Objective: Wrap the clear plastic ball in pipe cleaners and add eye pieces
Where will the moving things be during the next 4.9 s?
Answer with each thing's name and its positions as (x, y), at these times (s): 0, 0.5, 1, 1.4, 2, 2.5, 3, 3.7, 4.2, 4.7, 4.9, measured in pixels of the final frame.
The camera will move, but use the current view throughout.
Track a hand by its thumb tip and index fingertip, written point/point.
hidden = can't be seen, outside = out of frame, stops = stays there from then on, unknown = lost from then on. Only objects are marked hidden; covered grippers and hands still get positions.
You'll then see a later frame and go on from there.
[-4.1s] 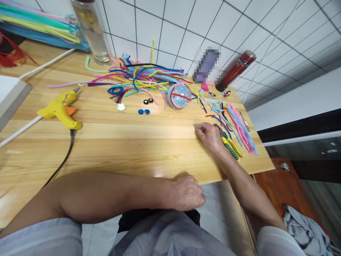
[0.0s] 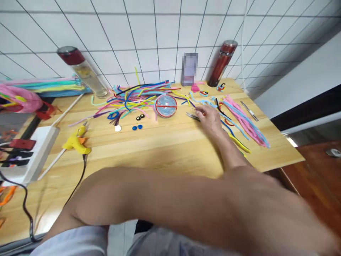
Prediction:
light blue pipe cleaner: (242, 121) (242, 121) (242, 121) (242, 121) (230, 105) (232, 109) (230, 107) (227, 106) (197, 127) (195, 133) (196, 135)
right hand: (198, 113)/(196, 111) (197, 113)/(194, 111) (200, 114)/(194, 111) (200, 114)/(194, 110) (234, 112)/(231, 112) (228, 117)/(226, 118) (231, 108)/(231, 112) (225, 108)/(224, 109) (195, 126)/(195, 126) (193, 122)/(193, 125) (193, 125)/(194, 128)

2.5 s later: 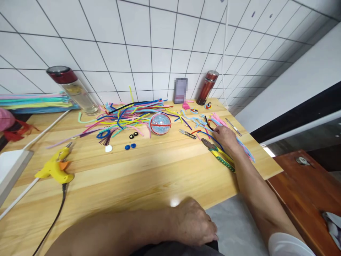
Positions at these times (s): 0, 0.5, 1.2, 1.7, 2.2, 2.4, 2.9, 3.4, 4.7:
light blue pipe cleaner: (218, 125) (217, 123) (215, 124) (191, 145) (190, 150) (190, 152) (188, 156) (190, 154) (188, 158)
left hand: (216, 240)/(205, 232) (217, 239)/(206, 233) (221, 225)/(211, 226) (194, 154)/(190, 152) (190, 155)/(188, 158) (191, 155)/(188, 155) (188, 153)/(187, 157) (190, 155)/(188, 160) (187, 155)/(186, 157)
right hand: (215, 132)/(214, 133) (217, 125)/(218, 128) (214, 127)/(213, 127) (190, 145)/(189, 145) (188, 141)/(186, 143) (187, 144)/(188, 146) (184, 146)/(186, 149) stops

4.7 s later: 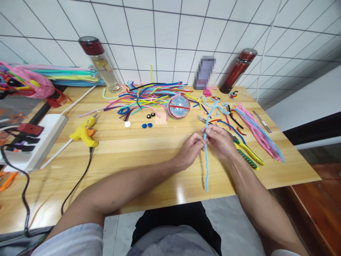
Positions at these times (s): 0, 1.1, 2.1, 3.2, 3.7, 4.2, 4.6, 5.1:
clear plastic ball with red and blue pipe cleaners: (178, 107) (178, 107) (178, 107) (179, 106) (177, 107) (174, 125) (174, 126) (176, 130)
light blue pipe cleaner: (206, 144) (209, 143) (228, 133) (253, 136) stops
left hand: (204, 141)/(203, 143) (208, 143)/(205, 146) (210, 146)/(206, 152) (177, 107)/(172, 101) (179, 115)/(171, 97) (180, 140)/(165, 113) (179, 140)/(166, 117) (182, 146)/(169, 119)
right hand: (204, 129)/(204, 133) (205, 129)/(205, 132) (223, 122)/(219, 121) (181, 117)/(189, 96) (178, 116)/(182, 96) (179, 137)/(183, 113) (184, 139)/(185, 116) (180, 141)/(182, 120)

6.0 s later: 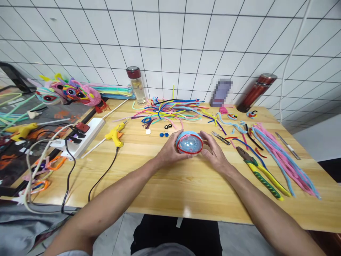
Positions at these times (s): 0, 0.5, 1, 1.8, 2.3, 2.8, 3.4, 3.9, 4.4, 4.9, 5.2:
dark blue pipe cleaner ring: (147, 119) (147, 119) (147, 119) (147, 119) (147, 119) (147, 119) (147, 119) (147, 119) (144, 119) (141, 118) (139, 109)
dark blue pipe cleaner ring: (145, 122) (145, 122) (145, 122) (145, 122) (145, 122) (145, 122) (145, 122) (145, 122) (144, 121) (144, 120) (141, 114)
left hand: (192, 157)/(183, 131) (189, 161)/(184, 132) (188, 154)/(182, 134) (193, 160)/(184, 132) (192, 158)/(185, 132) (192, 159)/(185, 132) (181, 140)/(181, 132) (167, 128)/(171, 132) unknown
right hand: (200, 150)/(199, 132) (202, 152)/(203, 133) (198, 152)/(197, 134) (199, 148)/(195, 134) (201, 147)/(196, 134) (199, 148)/(194, 135) (200, 147)/(195, 135) (201, 145)/(198, 134) stops

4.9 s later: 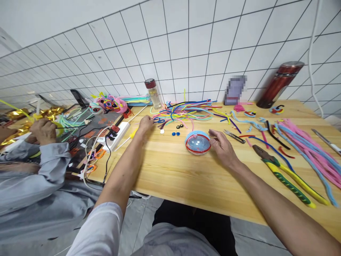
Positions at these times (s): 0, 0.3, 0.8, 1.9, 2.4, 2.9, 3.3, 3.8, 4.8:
dark blue pipe cleaner ring: (157, 119) (154, 112) (175, 125) (153, 119) (151, 117) (167, 122) (179, 129) (188, 135) (200, 137)
dark blue pipe cleaner ring: (159, 122) (156, 116) (176, 139) (156, 133) stops
left hand: (154, 121)/(153, 122) (150, 114)/(149, 115) (169, 125)/(171, 124) (152, 121)/(151, 123) (150, 119)/(152, 120) (166, 124)/(164, 130) (177, 131)/(176, 136) (186, 137)/(183, 142) (199, 137)/(194, 142)
right hand: (209, 139)/(207, 131) (209, 139)/(207, 130) (209, 138)/(207, 130) (216, 134)/(216, 126) (202, 148)/(203, 129) (200, 131)/(198, 133) (201, 129)/(199, 132) (197, 141)/(193, 132) (202, 141)/(197, 133)

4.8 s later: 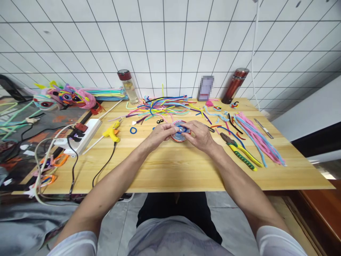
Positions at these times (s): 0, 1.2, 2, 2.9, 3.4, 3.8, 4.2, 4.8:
left hand: (180, 128)/(176, 133) (184, 139)/(176, 120) (183, 141)/(176, 121) (172, 132)/(175, 122) stops
right hand: (182, 132)/(178, 125) (182, 130)/(186, 125) (182, 133)/(179, 128) (181, 132)/(177, 128) (182, 131)/(177, 126) stops

